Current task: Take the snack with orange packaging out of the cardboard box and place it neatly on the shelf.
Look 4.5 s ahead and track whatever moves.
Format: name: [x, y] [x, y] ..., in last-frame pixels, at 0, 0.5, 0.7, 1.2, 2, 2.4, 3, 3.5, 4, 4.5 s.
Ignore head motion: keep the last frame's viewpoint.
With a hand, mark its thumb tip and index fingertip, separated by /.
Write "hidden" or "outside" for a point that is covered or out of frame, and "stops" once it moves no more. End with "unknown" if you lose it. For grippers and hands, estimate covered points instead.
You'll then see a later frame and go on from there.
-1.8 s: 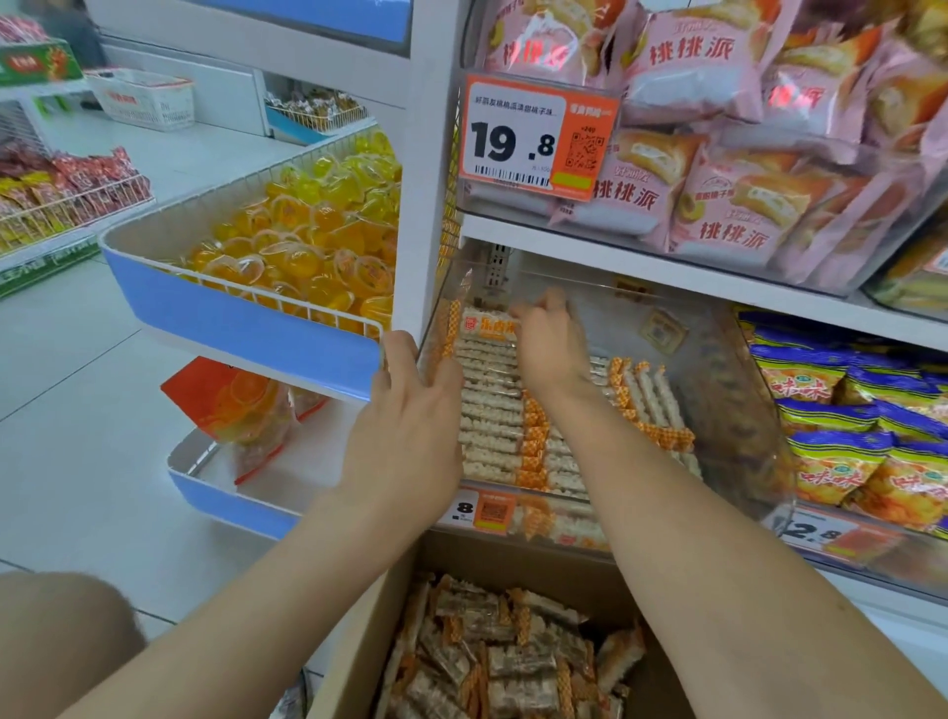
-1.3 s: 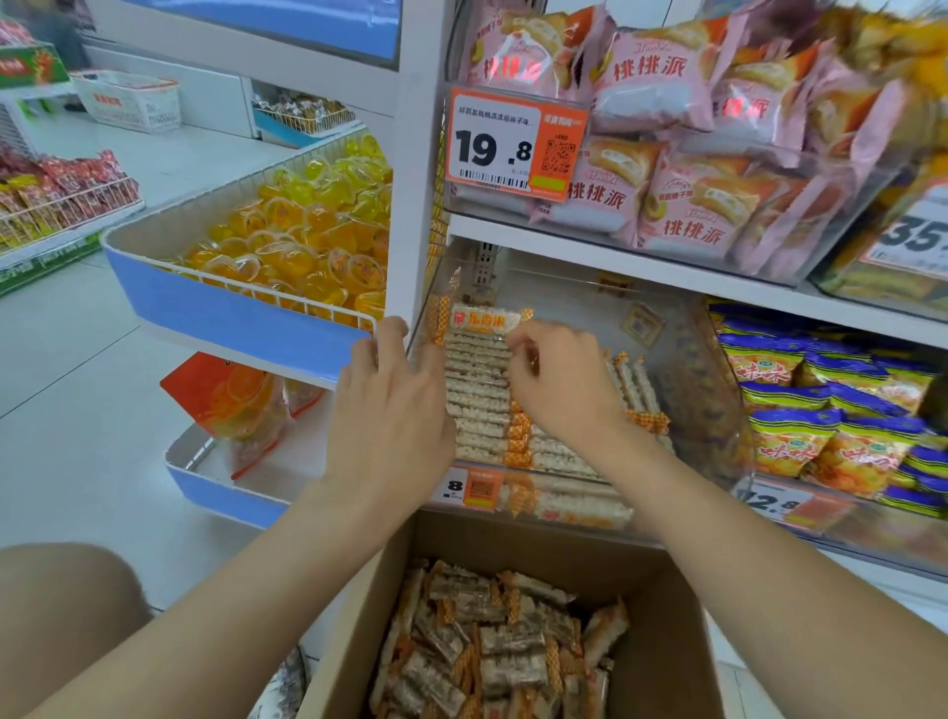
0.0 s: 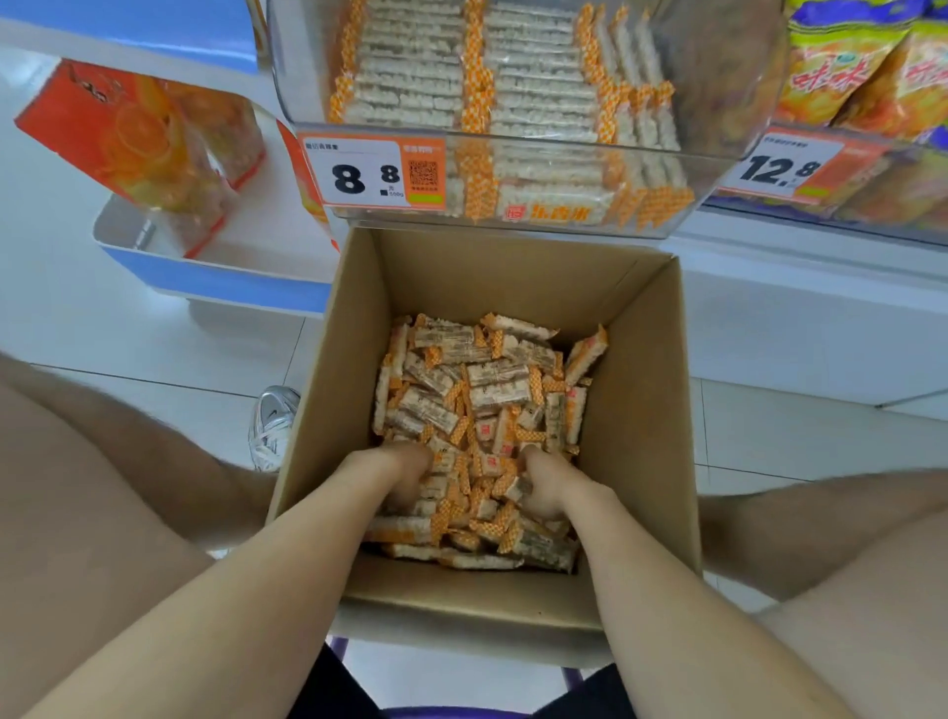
orange-trimmed rice snack bar: hidden [458, 460] [453, 413] [469, 341] [506, 28] outside outside outside stops
orange-trimmed rice snack bar: hidden [508, 446] [501, 387] [511, 280] [508, 57] [493, 6] outside outside outside outside
left hand: [401, 497]/[419, 481] [451, 474]/[456, 447] [456, 444]/[453, 379] [453, 378]/[466, 269] [517, 112]/outside outside [414, 67]/outside [417, 61]/[368, 2] [462, 262]/[456, 265] [432, 424]/[434, 425]
right hand: [526, 497]/[523, 466] [503, 426]/[500, 418] [477, 396]/[490, 403] [519, 274]/[522, 215] [576, 31]/[544, 13] outside outside outside [528, 187]/[522, 219] [508, 402]/[501, 406]

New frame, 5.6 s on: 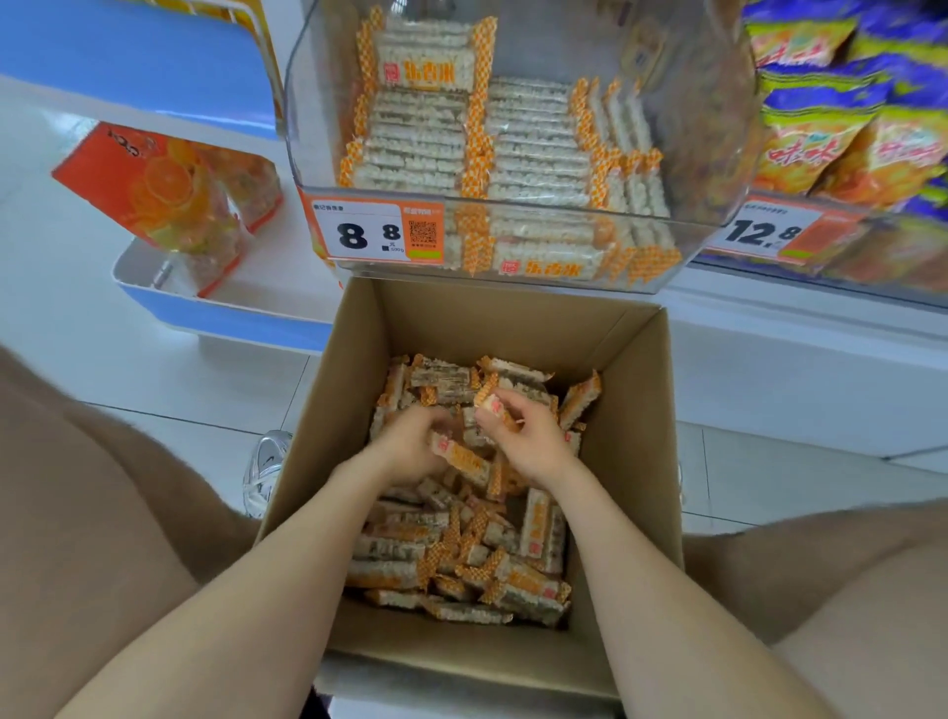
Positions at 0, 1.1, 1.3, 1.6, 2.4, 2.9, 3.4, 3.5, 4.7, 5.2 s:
orange-trimmed rice snack bar: [462, 458] [443, 185] [469, 46] [421, 69] [410, 92] [411, 91] [421, 90] stops
orange-trimmed rice snack bar: [496, 406] [459, 171] [489, 30] [431, 49] [412, 74] [416, 75] [424, 66] stops
orange-trimmed rice snack bar: hidden hidden hidden hidden hidden hidden hidden hidden [471, 528] [473, 490]
orange-trimmed rice snack bar: hidden hidden hidden hidden hidden hidden hidden hidden [481, 494] [512, 457]
left hand: [443, 469]/[458, 431] [426, 153]/[421, 94] [365, 51]/outside [316, 90]/[290, 33] [316, 103]/[291, 32] [328, 92]/[294, 33] [418, 278]/[420, 275] [424, 391]/[416, 389] [466, 537]/[482, 476] [446, 489]/[465, 473]
right hand: [476, 411]/[492, 390] [480, 180]/[470, 144] [507, 66]/[504, 7] [451, 60]/[451, 26] [457, 86]/[418, 54] [441, 89]/[455, 29] [461, 277]/[443, 278] [474, 383]/[459, 376] [496, 479]/[500, 471] [517, 461]/[526, 440]

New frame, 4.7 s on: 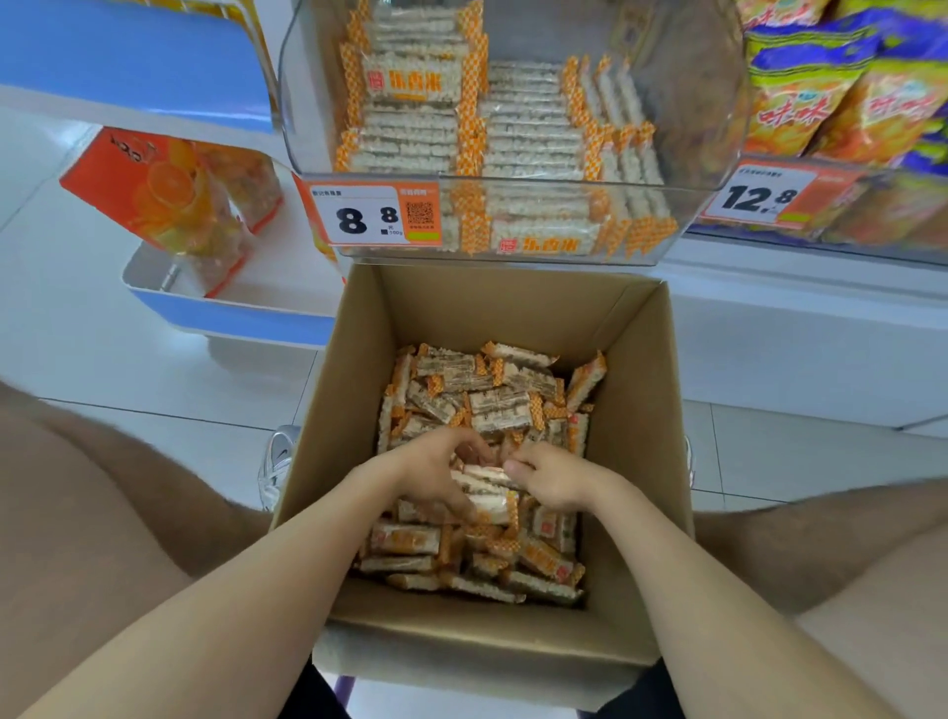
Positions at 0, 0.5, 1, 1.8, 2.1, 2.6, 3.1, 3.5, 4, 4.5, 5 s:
orange-trimmed rice snack bar: [481, 508] [483, 470] [500, 431] [461, 329] [416, 141] [403, 97] [392, 86] [393, 94] [393, 96] [406, 98] [406, 98]
orange-trimmed rice snack bar: [490, 476] [519, 437] [520, 400] [492, 318] [447, 126] [412, 84] [400, 74] [401, 82] [404, 84] [407, 74] [407, 74]
left hand: [478, 516]/[490, 458] [456, 471]/[474, 455] [483, 435]/[489, 410] [462, 312]/[474, 271] [386, 89]/[390, 0] [311, 136]/[296, 59] [319, 140]/[298, 59] [324, 137]/[298, 58] [323, 121]/[284, 45] [435, 294]/[419, 284] [423, 492]/[422, 496]
right hand: [504, 460]/[508, 454] [524, 441]/[533, 421] [540, 406]/[534, 397] [487, 345]/[485, 296] [463, 160]/[449, 68] [435, 91]/[416, 42] [439, 93]/outside [414, 95]/[426, 39] [438, 76]/[433, 24] [465, 278]/[437, 279] [494, 512]/[498, 506]

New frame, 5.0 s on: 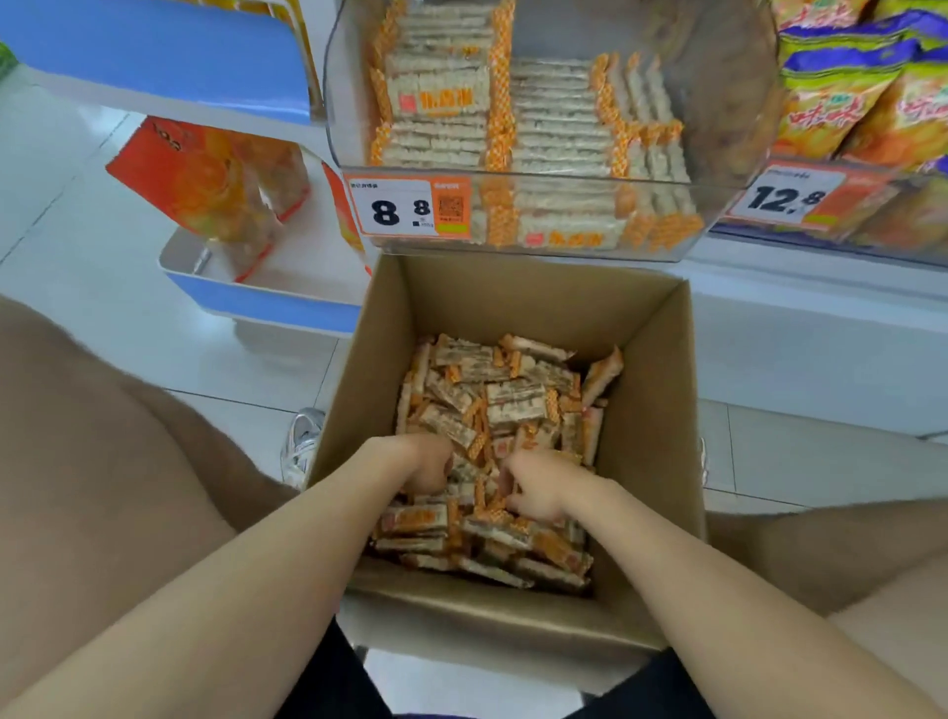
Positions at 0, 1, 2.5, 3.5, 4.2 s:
orange-trimmed rice snack bar: hidden [504, 463] [478, 173] [426, 131] [433, 130]
orange-trimmed rice snack bar: hidden [440, 542] [500, 139] [427, 107] [435, 108]
left hand: [439, 478]/[438, 482] [417, 531]/[432, 535] [421, 77]/[414, 83] [357, 109]/[334, 42] [435, 240]/[437, 227]
right hand: [507, 501]/[511, 496] [515, 438]/[524, 458] [512, 192]/[520, 118] [466, 115]/[428, 60] [462, 312]/[438, 307]

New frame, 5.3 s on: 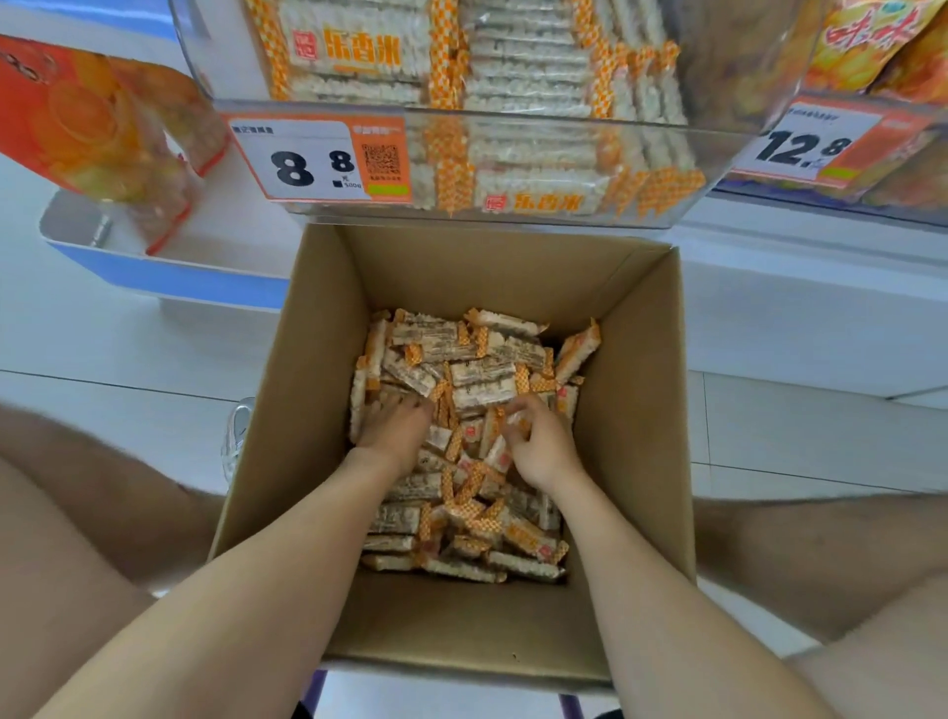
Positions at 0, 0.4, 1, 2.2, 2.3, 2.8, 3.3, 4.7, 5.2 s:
orange-trimmed rice snack bar: [431, 436] [429, 432] [460, 362] outside outside [349, 52] [362, 63] stops
orange-trimmed rice snack bar: [507, 442] [511, 418] [558, 315] outside [382, 1] [346, 81] [359, 92] stops
left hand: [400, 442]/[425, 407] [427, 438]/[430, 419] [448, 377]/[482, 315] outside [181, 1]/outside [191, 35]/outside [190, 44]/outside [402, 508]/[414, 495] [460, 451]/[454, 405]
right hand: [506, 421]/[502, 409] [505, 405]/[533, 371] [564, 314]/[583, 282] outside outside [342, 49]/outside [390, 23]/outside [504, 487]/[496, 476] [550, 366]/[540, 368]

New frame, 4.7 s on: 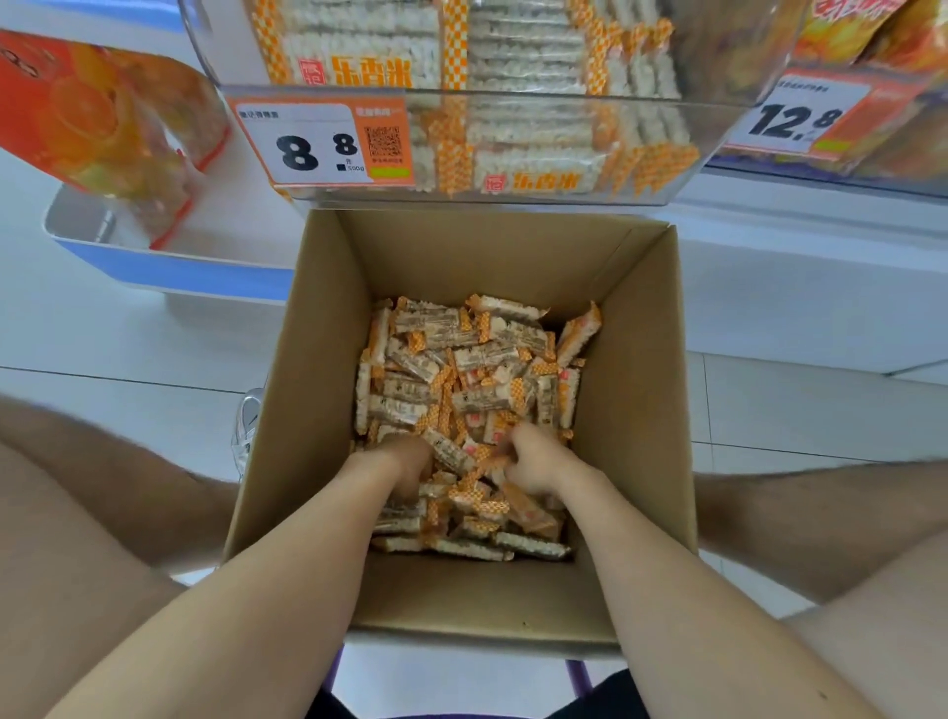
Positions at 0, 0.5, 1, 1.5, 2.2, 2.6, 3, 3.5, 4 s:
orange-trimmed rice snack bar: hidden [456, 399] [490, 337] [441, 140] [362, 40] [367, 59] [345, 53] [337, 43] [337, 43]
orange-trimmed rice snack bar: hidden [517, 374] [498, 319] [436, 171] [364, 63] [367, 84] [345, 79] [336, 69] [336, 69]
left hand: [411, 490]/[421, 478] [466, 431]/[459, 387] [467, 385]/[485, 282] [362, 218]/[373, 2] [225, 34]/outside [250, 80]/outside [255, 70]/outside [347, 131]/[332, 121] [448, 468]/[448, 468]
right hand: [509, 468]/[501, 458] [552, 347]/[542, 349] [536, 310]/[550, 268] [486, 167]/[509, 33] [400, 56]/[362, 3] [404, 44]/outside [389, 45]/[421, 57] [454, 258]/[422, 252] [493, 479]/[498, 475]

